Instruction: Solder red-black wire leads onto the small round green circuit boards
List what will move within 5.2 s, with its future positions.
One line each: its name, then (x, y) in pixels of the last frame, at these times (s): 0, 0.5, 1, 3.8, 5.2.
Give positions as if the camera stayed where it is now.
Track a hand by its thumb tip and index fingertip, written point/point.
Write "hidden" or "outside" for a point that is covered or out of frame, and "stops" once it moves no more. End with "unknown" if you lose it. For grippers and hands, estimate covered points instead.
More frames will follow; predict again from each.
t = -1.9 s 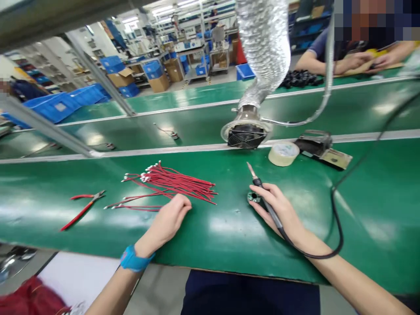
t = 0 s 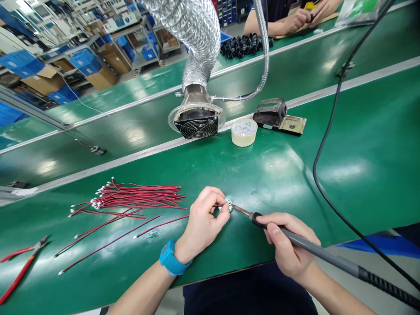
soldering iron: (303, 242) (301, 236) (307, 228) (309, 159) (256, 241)
round green circuit board: (227, 206) (228, 205) (230, 205) (120, 142) (120, 142)
round green circuit board: (345, 69) (345, 69) (345, 69) (288, 148) (221, 237)
red-black wire lead: (167, 223) (170, 222) (173, 221) (100, 143) (100, 143)
red-black wire lead: (109, 244) (109, 244) (109, 244) (99, 269) (155, 252)
left hand: (225, 204)/(226, 210) (225, 204)/(226, 210) (225, 203)/(225, 210) (174, 224)/(179, 226) (217, 220)/(220, 229)
right hand: (271, 223)/(260, 223) (269, 219)/(258, 217) (276, 210)/(264, 208) (274, 159)/(284, 140) (232, 235)/(228, 212)

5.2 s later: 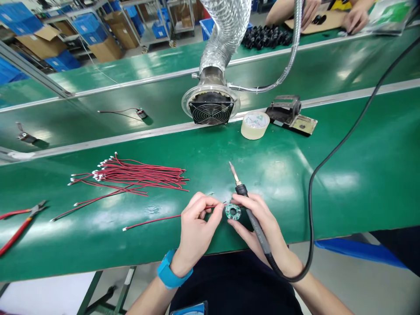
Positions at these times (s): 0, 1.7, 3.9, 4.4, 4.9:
soldering iron: (256, 226) (310, 243) hidden hidden (274, 130)
round green circuit board: (233, 211) (234, 211) (146, 123) (138, 126) (109, 122)
red-black wire lead: (167, 218) (181, 212) (119, 118) (107, 125) (72, 121)
left hand: (220, 203)/(222, 212) (230, 211)/(232, 217) (164, 142)/(160, 128) (160, 156)/(160, 148) (124, 113)/(133, 124)
right hand: (232, 219)/(232, 196) (280, 223)/(267, 224) unknown

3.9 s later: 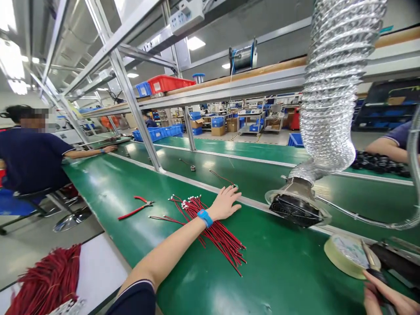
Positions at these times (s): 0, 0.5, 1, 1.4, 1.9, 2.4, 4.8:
soldering iron: hidden hidden (399, 285) (392, 285) (373, 280) outside outside
round green circuit board: (235, 187) (230, 187) (224, 182) (190, 174) stops
red-black wire lead: (222, 178) (214, 178) (208, 173) (183, 167) stops
left hand: (241, 207)/(242, 195) (231, 216)/(233, 208) (228, 177)/(228, 184) (254, 178)/(262, 185) (271, 188)/(269, 193) (272, 190)/(269, 198) (191, 212)/(192, 216)

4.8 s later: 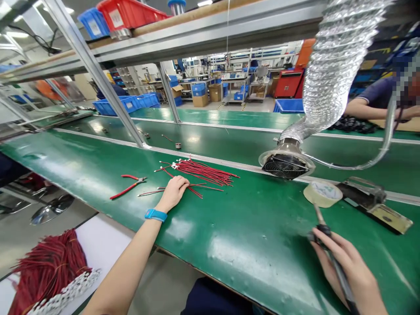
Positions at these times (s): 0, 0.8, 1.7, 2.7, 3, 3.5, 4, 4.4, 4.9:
soldering iron: (336, 264) (308, 239) (300, 244) (380, 313) (384, 313) (378, 307) (378, 306) (376, 296) (404, 228)
round green circuit board: (315, 238) (305, 218) (303, 223) (299, 226) (299, 227) (301, 227) (300, 227) (301, 227) (294, 230)
red-black wire lead: (196, 186) (234, 200) (249, 212) (254, 210) (254, 210) (255, 210) (255, 210) (253, 210) (249, 217)
left hand: (187, 183)/(189, 186) (273, 216)/(271, 221) (283, 221)/(282, 228) (282, 230)/(282, 234) (282, 230)/(281, 234) (283, 229)/(282, 233) (282, 230)/(282, 233) (281, 229)/(280, 233) (276, 229)/(277, 228)
right hand: (317, 245)/(317, 229) (291, 225)/(290, 209) (279, 231)/(286, 211) (330, 269)/(317, 260) (339, 271)/(324, 261) (336, 268)/(321, 258) (335, 266)/(321, 256) (337, 257)/(327, 245) (390, 202)/(382, 195)

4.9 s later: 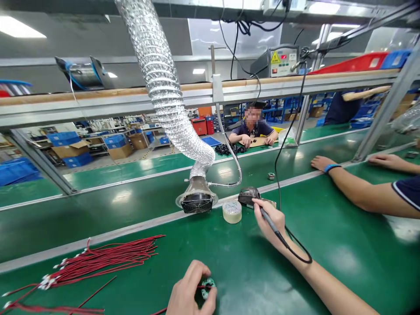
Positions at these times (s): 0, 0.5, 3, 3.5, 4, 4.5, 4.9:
soldering iron: (268, 220) (275, 189) hidden outside outside outside outside
round green circuit board: (207, 287) (158, 267) (92, 233) stops
round green circuit board: (271, 176) hidden hidden (229, 314) (228, 311) (230, 311) (224, 313)
red-black wire lead: (161, 312) hidden (78, 227) stops
left hand: (210, 286)/(210, 283) (153, 274)/(160, 263) unknown
right hand: (257, 205)/(252, 201) (265, 180)/(261, 175) unknown

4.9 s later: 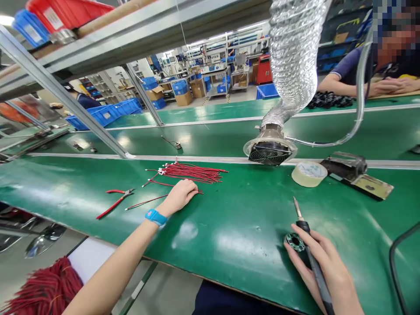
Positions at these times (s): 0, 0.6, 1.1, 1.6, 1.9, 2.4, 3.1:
soldering iron: (315, 262) (317, 265) (313, 264) (331, 273) outside outside outside
red-black wire lead: (172, 186) (176, 184) (216, 218) (244, 230) (251, 231) (253, 233) (255, 233)
left hand: (198, 191)/(196, 194) (198, 181)/(196, 183) (248, 216)/(252, 217) (289, 238)/(288, 246) stops
right hand: (291, 245)/(293, 226) (293, 244)/(292, 224) (285, 244)/(289, 223) (303, 248)/(306, 229) (372, 289)/(348, 277) (351, 278)/(332, 272) (369, 284)/(345, 275)

